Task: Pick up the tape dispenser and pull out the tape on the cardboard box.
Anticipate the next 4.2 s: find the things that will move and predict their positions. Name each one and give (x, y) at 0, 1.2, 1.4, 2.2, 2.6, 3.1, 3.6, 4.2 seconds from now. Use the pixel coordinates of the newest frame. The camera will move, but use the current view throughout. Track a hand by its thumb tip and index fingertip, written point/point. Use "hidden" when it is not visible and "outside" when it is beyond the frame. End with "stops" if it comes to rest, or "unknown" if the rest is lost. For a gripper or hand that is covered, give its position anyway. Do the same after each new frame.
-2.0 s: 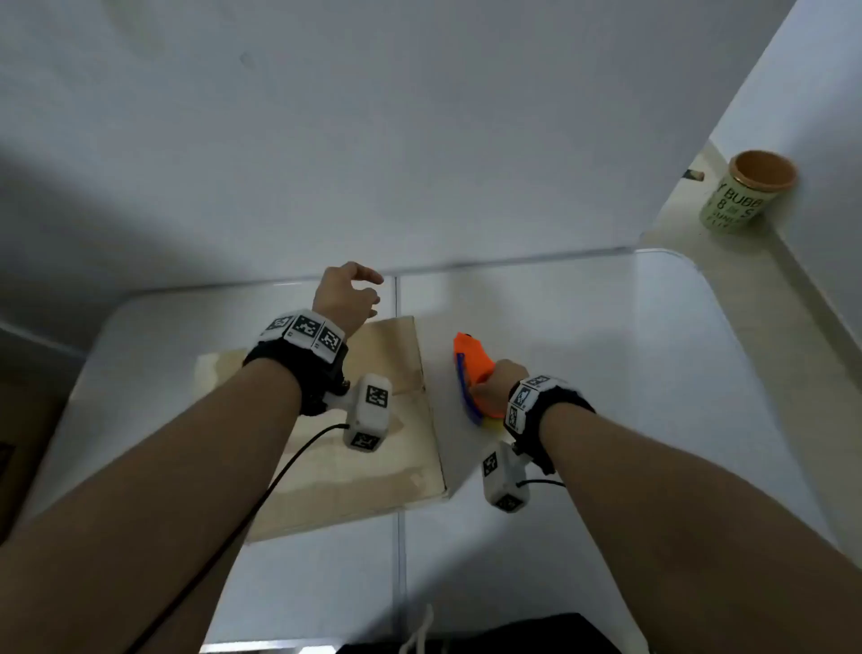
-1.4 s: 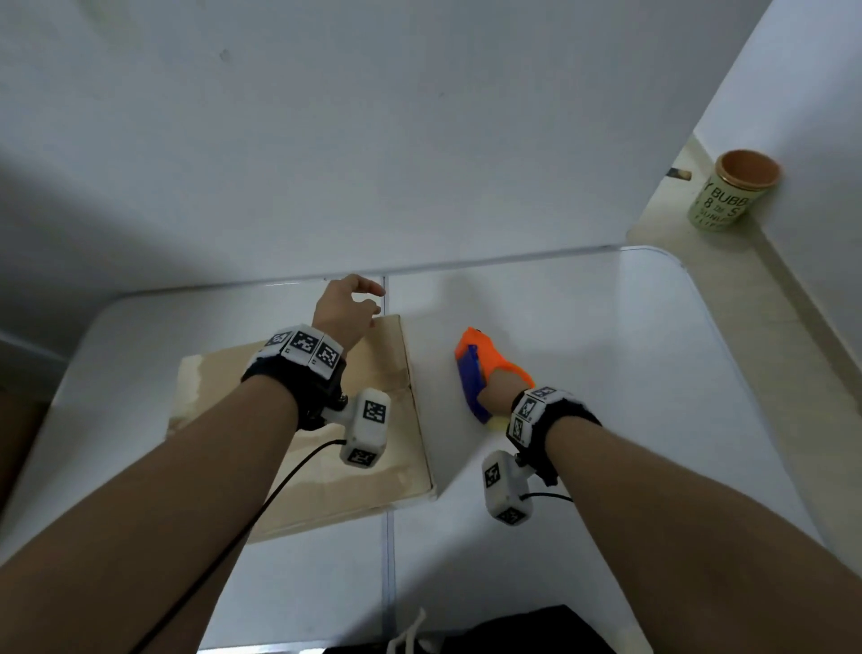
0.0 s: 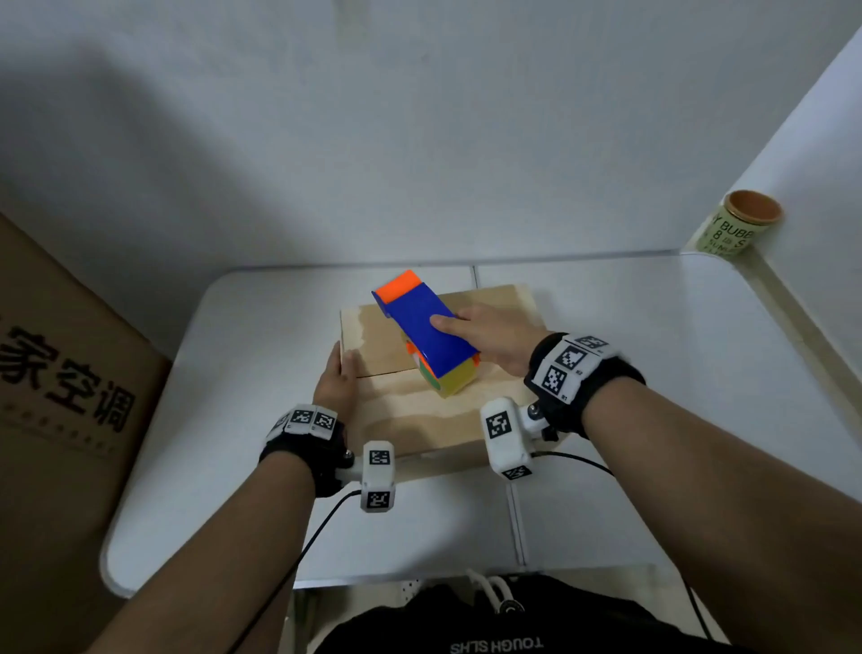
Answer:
blue and orange tape dispenser: (428, 333) (423, 290) (419, 292) (415, 287) (411, 268) (432, 277) (425, 289) (411, 295)
small cardboard box: (438, 380) (467, 342) stops
left hand: (353, 349)/(355, 338) (343, 288)/(357, 300) (349, 291)/(363, 308) (359, 301)/(367, 303) (355, 281)/(361, 286) (316, 299)/(316, 307) (328, 309)/(327, 321) (337, 325)/(341, 335)
right hand: (431, 320)/(423, 341) (412, 269)/(441, 299) (411, 269)/(440, 300) (403, 265)/(439, 290) (401, 249)/(442, 270) (415, 261)/(463, 269) (412, 277)/(452, 280) (407, 286)/(439, 287)

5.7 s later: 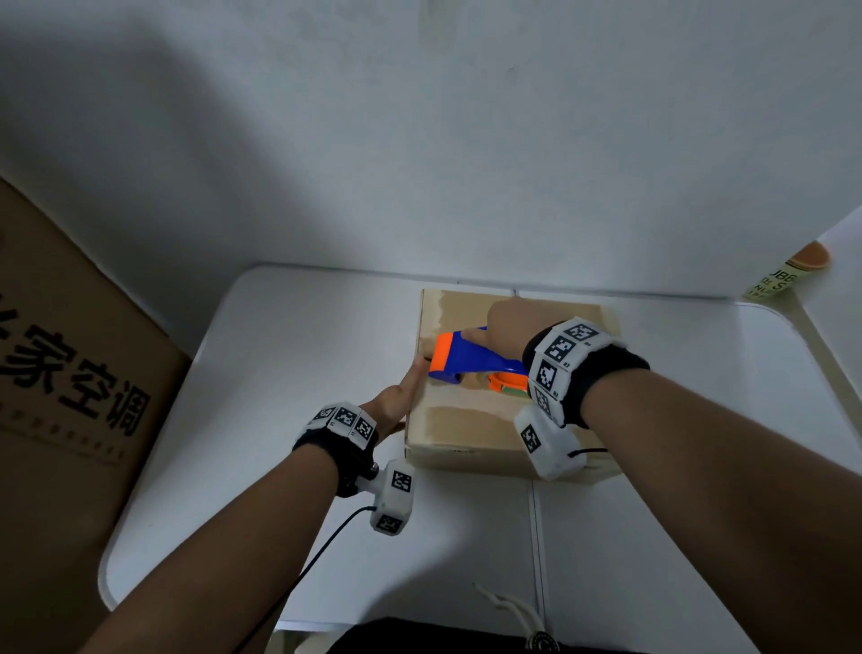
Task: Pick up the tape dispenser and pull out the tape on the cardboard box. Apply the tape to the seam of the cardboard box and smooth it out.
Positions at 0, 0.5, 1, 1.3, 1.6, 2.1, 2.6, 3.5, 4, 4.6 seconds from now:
blue and orange tape dispenser: (480, 360) (486, 354) (454, 290) (459, 288) (464, 294) (464, 294) (464, 294) (464, 294) (452, 267) (450, 268)
small cardboard box: (512, 384) (510, 387) (455, 354) (455, 351) (467, 349) (455, 344) (457, 351) (461, 342) (455, 322) (455, 322)
left hand: (426, 345)/(440, 385) (430, 368)/(437, 398) (365, 305)/(358, 299) (374, 308)/(351, 296) (407, 338)/(403, 357) (405, 344)/(396, 340) (450, 377)/(427, 342) (471, 420)/(488, 382) (459, 392)/(462, 383) (445, 399)/(453, 387)
right hand: (465, 330)/(505, 341) (462, 316)/(495, 327) (457, 285)/(457, 264) (472, 275)/(482, 256) (552, 316)/(570, 303) (548, 371)/(556, 356) (547, 388)/(563, 359) (524, 318)/(519, 322) (465, 242)/(462, 269) (449, 239)/(446, 263)

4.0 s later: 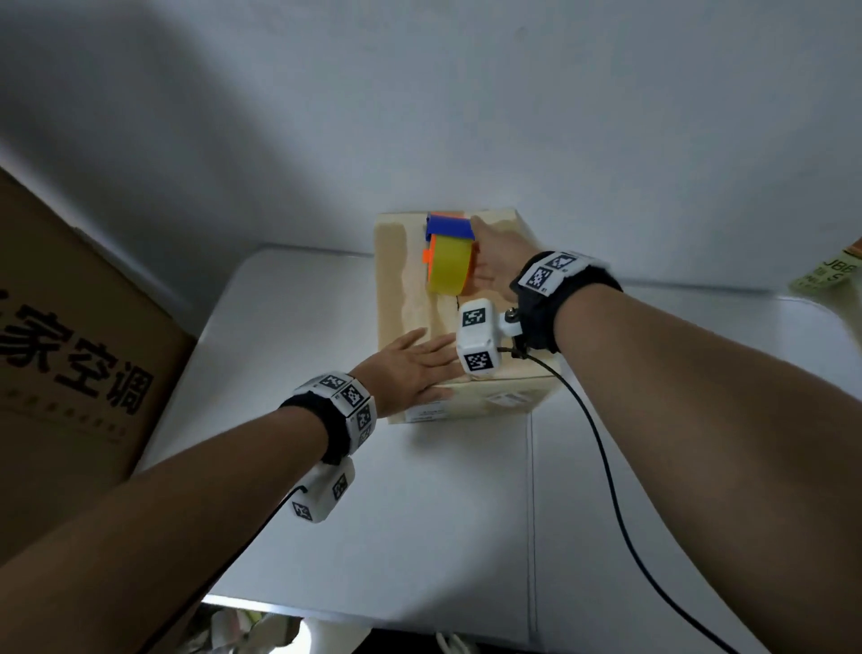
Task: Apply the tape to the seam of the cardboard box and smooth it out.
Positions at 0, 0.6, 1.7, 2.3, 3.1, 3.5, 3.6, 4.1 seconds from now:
blue and orange tape dispenser: (448, 252) (448, 253) (481, 403) (488, 507) (486, 495) (492, 499) (498, 503) (529, 498)
left hand: (451, 386)/(459, 375) (439, 392)/(451, 379) (449, 396)/(467, 358) (449, 386)/(474, 354) (450, 391)/(431, 307) (454, 389)/(442, 321) (451, 393)/(441, 325) (473, 402)/(446, 334)
right hand: (465, 225)/(464, 254) (451, 222)/(448, 247) (485, 363)/(471, 382) (484, 459)/(468, 481) (488, 459)/(477, 466) (481, 451)/(473, 476) (496, 450)/(480, 481) (516, 452)/(510, 475)

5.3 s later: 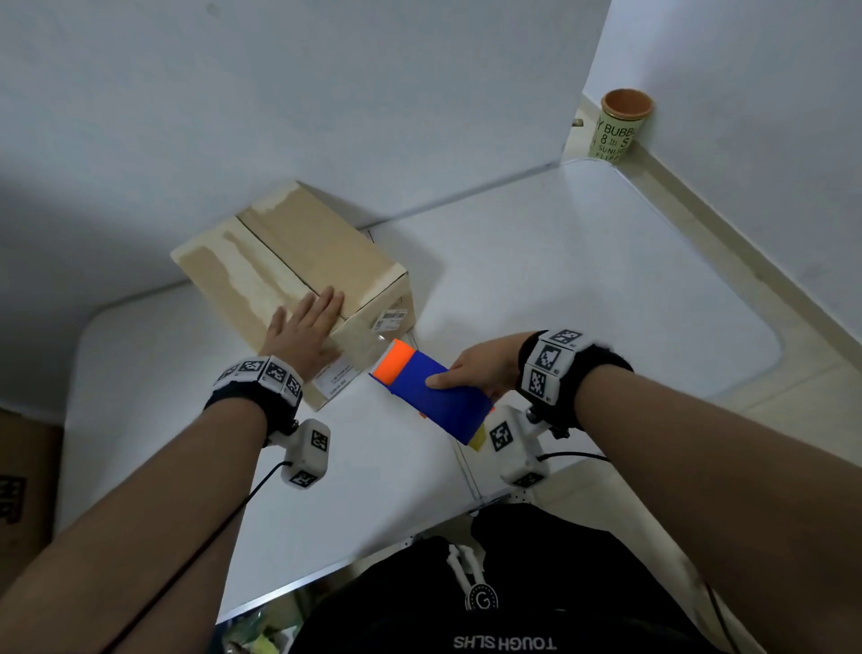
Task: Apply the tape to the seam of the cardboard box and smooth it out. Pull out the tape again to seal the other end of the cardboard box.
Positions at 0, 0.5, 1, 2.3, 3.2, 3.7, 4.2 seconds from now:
blue and orange tape dispenser: (432, 392) (406, 378) (388, 359) (367, 248) (355, 231) stops
left hand: (342, 348)/(339, 292) (356, 326)/(338, 288) (352, 326)/(339, 291) (348, 371)/(353, 373) (283, 269)/(282, 250) (270, 244)/(255, 224) (350, 336)/(321, 283)
right hand: (416, 381)/(456, 404) (389, 356)/(414, 356) (374, 337)/(391, 325) (370, 264)/(387, 244) (363, 249)/(368, 244) unknown

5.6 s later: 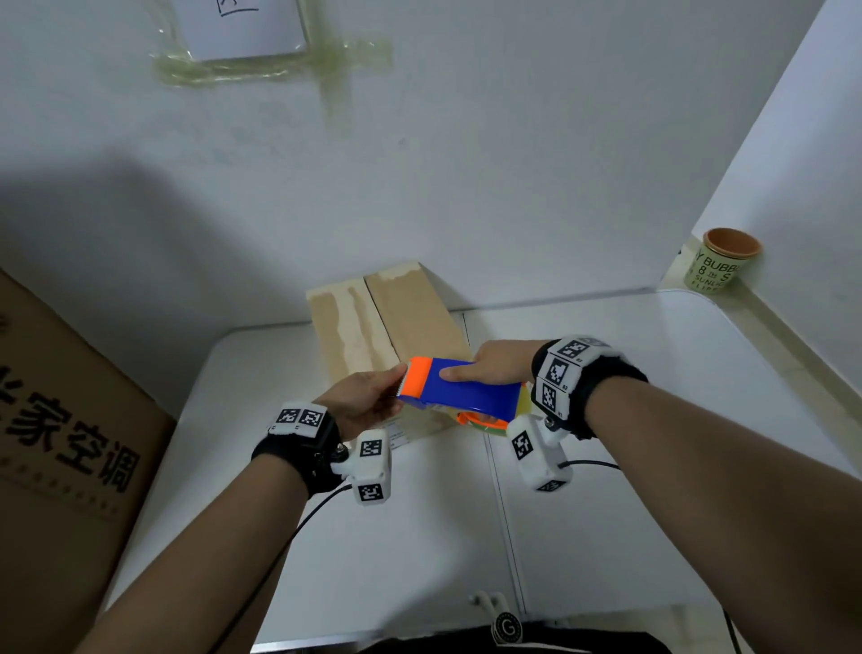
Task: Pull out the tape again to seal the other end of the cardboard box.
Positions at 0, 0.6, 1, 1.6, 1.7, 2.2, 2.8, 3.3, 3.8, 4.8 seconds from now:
blue and orange tape dispenser: (462, 391) (458, 399) (453, 397) (442, 396) (438, 395) (425, 393) stops
left hand: (406, 362)/(409, 384) (406, 398)/(405, 405) (371, 387)/(380, 395) (323, 420)/(332, 420) (320, 420)/(330, 419) (321, 421)/(331, 421) (315, 421)/(332, 421) (298, 401)/(303, 408) (390, 407)/(378, 402) (331, 420)/(335, 422)
right hand: (442, 372)/(481, 389) (437, 381)/(477, 399) (434, 389)/(478, 393) (423, 389)/(464, 383) (420, 385)/(458, 381) (413, 382)/(445, 381) (412, 381)/(439, 381) stops

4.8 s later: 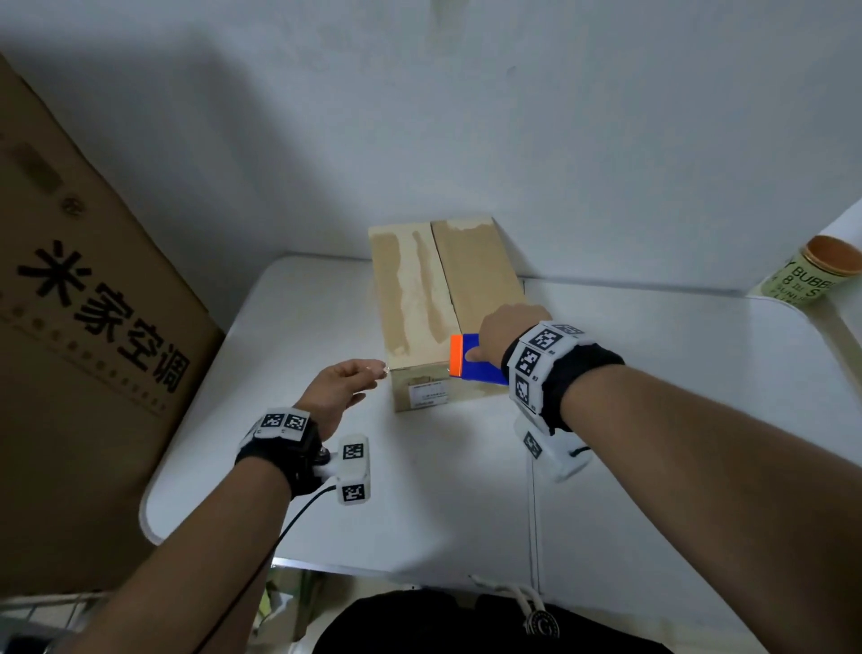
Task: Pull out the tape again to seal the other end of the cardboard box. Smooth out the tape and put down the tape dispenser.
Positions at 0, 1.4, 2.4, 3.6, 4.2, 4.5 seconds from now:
blue and orange tape dispenser: (482, 360) (485, 360) (495, 364) (496, 380) (626, 389) (611, 386)
left hand: (381, 367)/(385, 370) (383, 365)/(393, 378) (431, 370)/(432, 340) (403, 386)/(402, 365) (406, 379)/(402, 361) (423, 377)/(409, 356)
right hand: (472, 347)/(503, 351) (473, 345)/(506, 350) (474, 354)/(508, 352) (479, 382)/(521, 373) (617, 391)/(644, 379) (603, 386)/(625, 382)

